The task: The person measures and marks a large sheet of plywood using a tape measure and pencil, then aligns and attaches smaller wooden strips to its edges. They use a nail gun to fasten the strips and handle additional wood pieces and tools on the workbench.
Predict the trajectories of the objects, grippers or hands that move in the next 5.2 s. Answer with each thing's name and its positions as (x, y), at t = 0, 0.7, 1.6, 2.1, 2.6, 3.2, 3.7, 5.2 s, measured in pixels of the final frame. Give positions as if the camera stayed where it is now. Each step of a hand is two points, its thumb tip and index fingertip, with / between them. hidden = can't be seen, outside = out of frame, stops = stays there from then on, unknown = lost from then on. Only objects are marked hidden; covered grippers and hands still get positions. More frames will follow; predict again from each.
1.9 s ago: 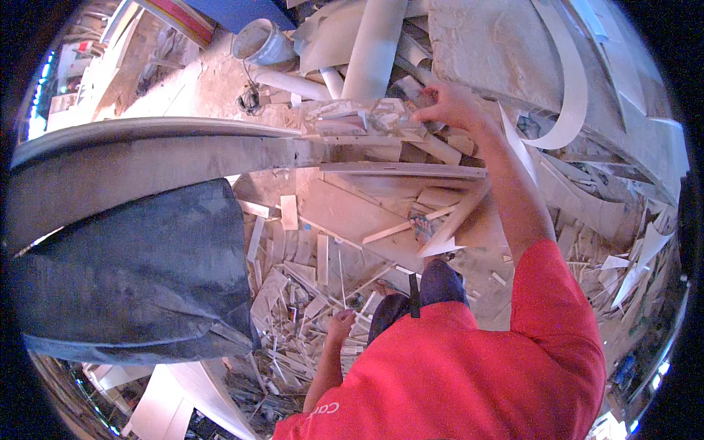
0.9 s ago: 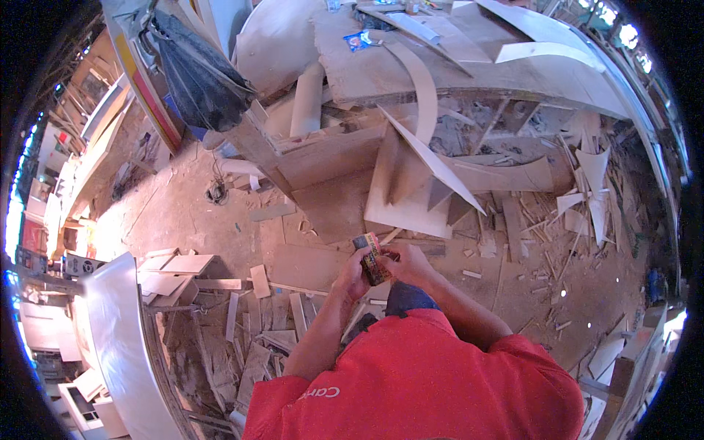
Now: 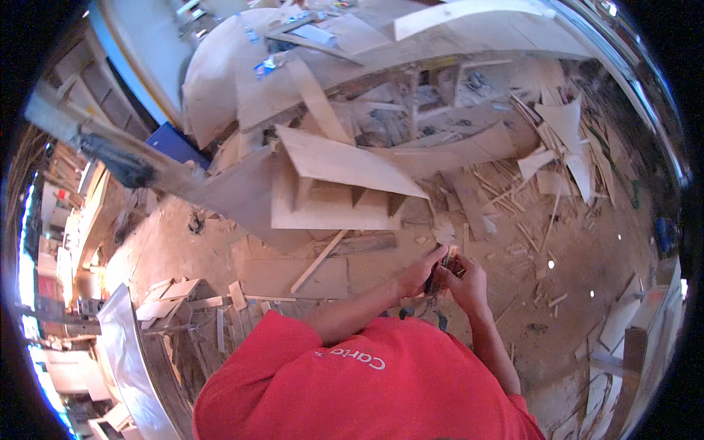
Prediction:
small orange and black box of nails: (439, 269) (520, 195) (596, 213) (628, 199) (654, 203) (656, 182) (673, 194) hidden
left hand: (440, 245)/(455, 256) (519, 180)/(528, 193) (602, 211)/(598, 211) (633, 199)/(629, 201) (658, 195)/(654, 197) (659, 177)/(656, 179) (677, 190)/(674, 191) unknown
right hand: (439, 267)/(446, 258) (545, 300)/(548, 302) (600, 304)/(599, 307) (574, 336)/(570, 341) (619, 291)/(615, 296) (677, 245)/(676, 246) unknown

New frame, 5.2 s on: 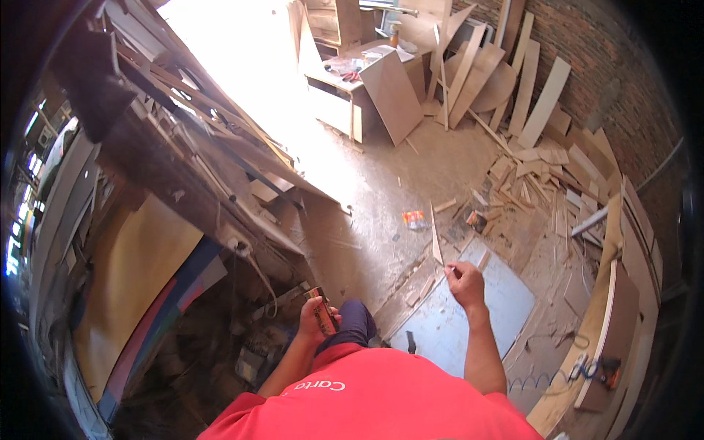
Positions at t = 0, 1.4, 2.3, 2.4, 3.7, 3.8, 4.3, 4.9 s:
small orange and black box of nails: (322, 311) (314, 98) (324, 72) (324, 71) (306, 59) stops
red utility knife: hidden (356, 65) (361, 89) (360, 90) (312, 47) (312, 47) (310, 46) (316, 38)
left hand: (316, 297)/(326, 302) (309, 91)/(312, 98) (314, 71)/(321, 74) (314, 70)/(321, 73) (294, 58)/(300, 59) (293, 58)/(300, 59) (294, 56)/(299, 59) (289, 62)/(297, 63)
right hand: (448, 272)/(450, 268) (386, 66)/(389, 68) (363, 90)/(365, 92) (363, 90)/(365, 92) (317, 52)/(313, 53) (317, 52)/(313, 53) (317, 51)/(313, 52) (319, 47)/(316, 48)

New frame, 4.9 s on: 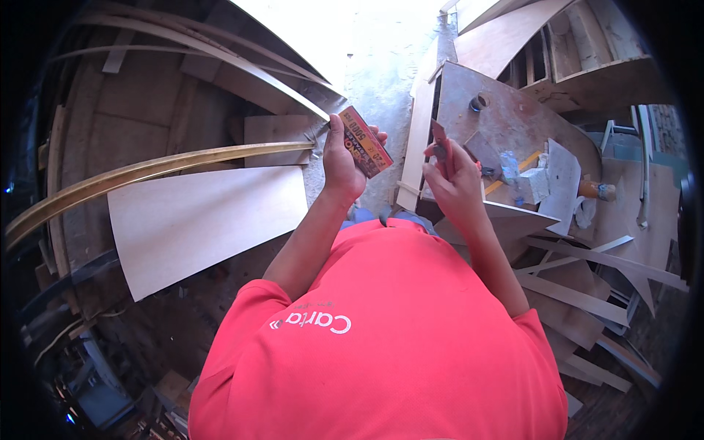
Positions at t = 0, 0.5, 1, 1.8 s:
red utility knife: (442, 148) (397, 141) (397, 137) (403, 147)
left hand: (329, 118)/(360, 122) (335, 123)/(365, 117) (339, 126)/(363, 119) (313, 125)/(361, 110)
right hand: (422, 167)/(424, 150) (378, 165)/(395, 143) (378, 166)/(393, 151) (382, 171)/(398, 142)

